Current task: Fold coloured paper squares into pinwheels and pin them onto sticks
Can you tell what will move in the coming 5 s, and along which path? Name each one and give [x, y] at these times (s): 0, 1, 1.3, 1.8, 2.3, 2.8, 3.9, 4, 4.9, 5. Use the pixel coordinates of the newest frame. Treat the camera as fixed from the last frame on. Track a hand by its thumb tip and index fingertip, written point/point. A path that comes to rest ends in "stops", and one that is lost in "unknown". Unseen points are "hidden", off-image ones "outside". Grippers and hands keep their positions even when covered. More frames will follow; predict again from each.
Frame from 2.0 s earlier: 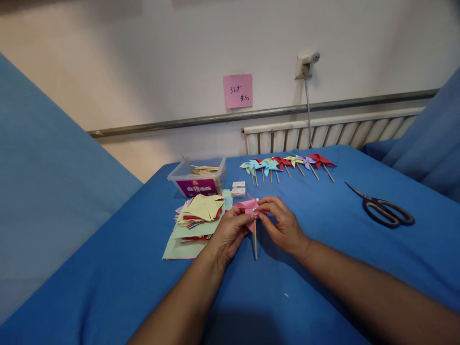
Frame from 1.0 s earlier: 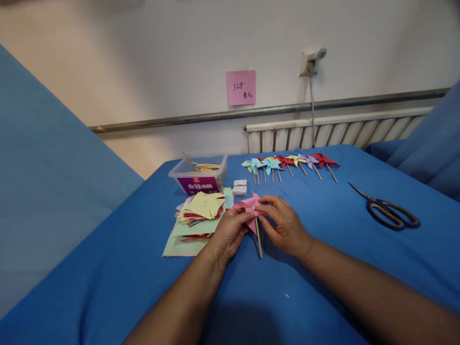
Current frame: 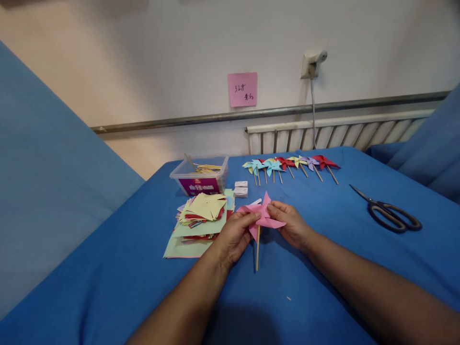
pink paper pinwheel on a wooden stick: [259, 218] [262, 220] [264, 221] [266, 223] [263, 220] [253, 209] stops
left hand: [264, 215]/[263, 212] [265, 216]/[263, 216] [269, 219]/[269, 217] [268, 221]/[268, 220] [268, 220]/[268, 214] [255, 207]/[253, 207] [254, 207]/[251, 211] stops
right hand: [267, 206]/[264, 211] [278, 195]/[275, 202] [272, 204]/[267, 205] [277, 203]/[271, 208] [272, 198]/[265, 207] [254, 231]/[257, 232] [254, 229]/[259, 237] [254, 229]/[259, 235] [254, 233]/[257, 237] [254, 232]/[257, 238]

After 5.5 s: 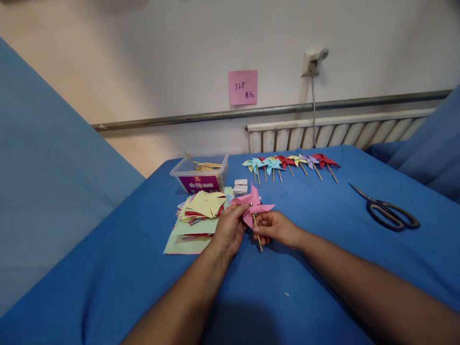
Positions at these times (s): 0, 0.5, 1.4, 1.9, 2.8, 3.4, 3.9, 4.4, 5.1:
pink paper pinwheel on a wooden stick: [252, 207] [252, 207] [252, 203] [248, 202] [249, 200] [246, 197] [241, 195] [243, 195] [294, 156]
left hand: [251, 204]/[247, 209] [253, 205]/[246, 209] [247, 203]/[246, 209] [247, 203]/[245, 207] [248, 200]/[245, 202] [246, 198]/[242, 198] [242, 196]/[239, 195] [244, 199]/[241, 199] [255, 209]/[255, 207]
right hand: [252, 230]/[257, 232] [252, 231]/[256, 235] [251, 229]/[256, 234] [252, 227]/[257, 232] [247, 234]/[254, 232] [247, 234]/[253, 230] [248, 235]/[254, 231] [248, 232]/[256, 229] [294, 178]/[293, 183]

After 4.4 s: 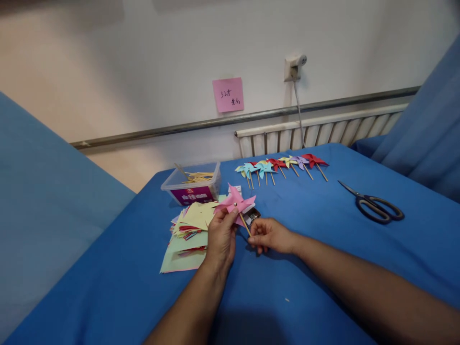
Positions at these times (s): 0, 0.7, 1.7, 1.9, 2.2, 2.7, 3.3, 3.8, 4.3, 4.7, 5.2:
pink paper pinwheel on a wooden stick: [236, 207] [284, 162] [276, 166] stops
left hand: [238, 210]/[235, 209] [251, 218]/[250, 215] [254, 221]/[252, 219] [254, 221]/[253, 220] [254, 221]/[253, 220] [256, 223]/[255, 221] [263, 229]/[261, 227] [267, 239]/[270, 235] [251, 231]/[258, 229] [215, 219]/[208, 213] [214, 218]/[206, 214]
right hand: [246, 242]/[253, 238] [286, 181]/[286, 186] [281, 179]/[282, 181] [279, 178]/[281, 181] [277, 178]/[280, 180] [278, 179]/[282, 181] [281, 182]/[282, 185] [289, 185]/[287, 183] [264, 217]/[263, 212] [264, 222]/[262, 219] [262, 227]/[258, 225]

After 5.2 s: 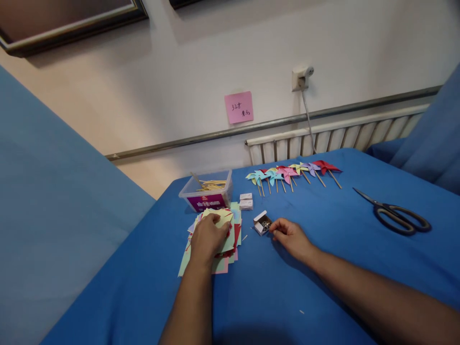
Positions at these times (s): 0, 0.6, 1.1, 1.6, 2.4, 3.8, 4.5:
yellow paper square with diagonal cuts: [216, 219] [215, 217] [224, 207] [268, 225] [268, 220] [263, 221] [262, 223]
left hand: [227, 223]/[220, 219] [219, 217]/[219, 222] [214, 208]/[209, 205] [261, 219]/[254, 224] [260, 219]/[254, 227] [260, 218]/[259, 212] [261, 220]/[262, 211]
right hand: [274, 234]/[271, 232] [273, 236]/[269, 235] [274, 222]/[271, 221] [278, 217]/[272, 220] [275, 217]/[270, 218] [273, 222]/[275, 233] [272, 235]/[271, 236]

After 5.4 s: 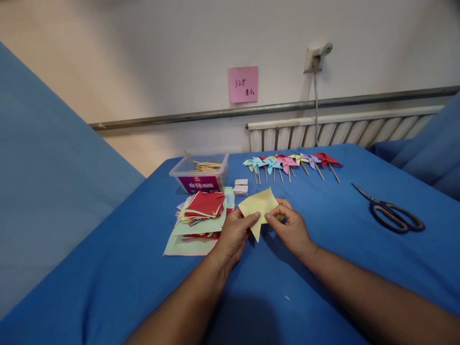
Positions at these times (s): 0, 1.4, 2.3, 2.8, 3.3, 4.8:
yellow paper square with diagonal cuts: [259, 211] [260, 211] [265, 228] [265, 212] [264, 216] [253, 207]
left hand: [262, 213]/[261, 204] [265, 215]/[261, 202] [265, 232]/[265, 219] [264, 214]/[262, 211] [267, 218]/[264, 221] [255, 208]/[254, 207]
right hand: [267, 215]/[269, 220] [268, 216]/[271, 223] [265, 228]/[263, 214] [269, 210]/[273, 205] [267, 212]/[271, 207] [270, 227]/[261, 217]

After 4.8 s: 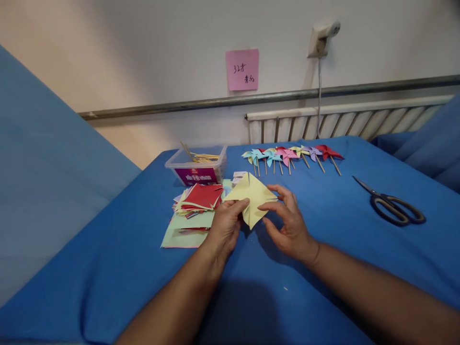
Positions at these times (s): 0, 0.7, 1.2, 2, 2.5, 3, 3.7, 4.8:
yellow paper square with diagonal cuts: [251, 199] [255, 200] [258, 202] [261, 204] [262, 210] [267, 216] [268, 208] [257, 203]
left hand: [253, 200]/[252, 199] [258, 204]/[255, 211] unknown
right hand: [268, 220]/[259, 210] [266, 209]/[265, 210] [267, 209]/[268, 213] [268, 207]/[271, 214] [271, 198]/[271, 196] [262, 215]/[266, 204] [269, 203]/[274, 196] [269, 217]/[261, 211]

